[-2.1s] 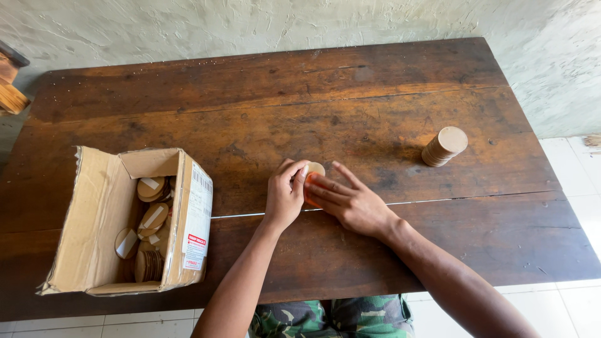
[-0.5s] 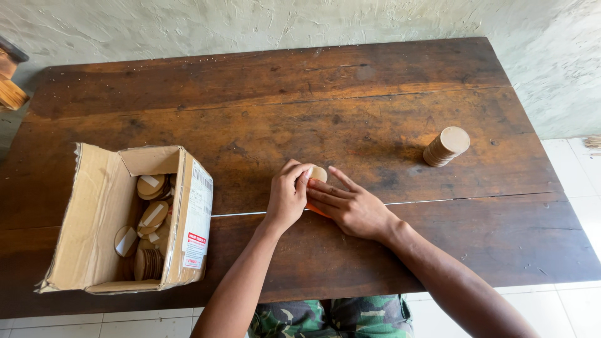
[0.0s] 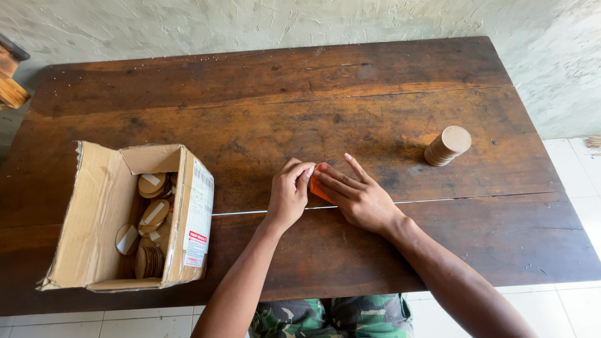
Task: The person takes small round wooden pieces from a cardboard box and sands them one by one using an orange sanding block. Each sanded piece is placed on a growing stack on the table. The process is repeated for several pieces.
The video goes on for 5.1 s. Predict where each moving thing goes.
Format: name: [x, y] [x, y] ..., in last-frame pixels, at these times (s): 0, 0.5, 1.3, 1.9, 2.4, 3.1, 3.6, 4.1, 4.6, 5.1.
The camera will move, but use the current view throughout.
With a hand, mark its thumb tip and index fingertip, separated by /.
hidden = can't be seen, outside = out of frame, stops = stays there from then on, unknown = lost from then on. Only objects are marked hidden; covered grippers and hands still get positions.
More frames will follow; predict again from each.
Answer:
orange sanding block: [321, 183] [318, 195] [324, 180] [324, 180] [318, 194] [318, 193] [321, 184] [318, 190] [319, 187] [320, 184]
right hand: [330, 195]/[318, 186] [324, 203]/[310, 196] [328, 192]/[319, 183] [328, 193]/[320, 185] [322, 204]/[312, 198] [322, 202]/[313, 196] [328, 195]/[317, 189] [324, 201]/[314, 194] [327, 199]/[318, 192] [327, 195]/[317, 188]

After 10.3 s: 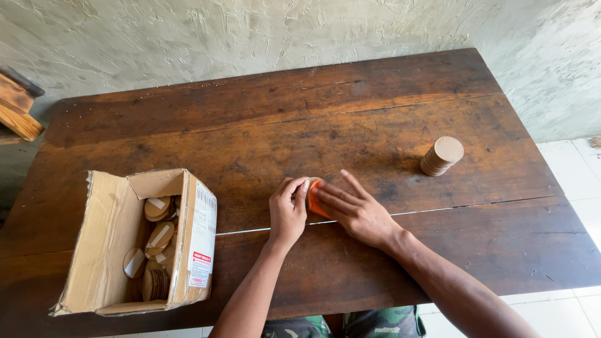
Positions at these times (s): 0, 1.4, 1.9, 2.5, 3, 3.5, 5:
right hand: [327, 210]/[316, 203] [329, 208]/[316, 200] [327, 210]/[315, 202] [325, 213]/[313, 205] [326, 210]/[315, 201] [325, 210]/[314, 201] [324, 239]/[330, 197]

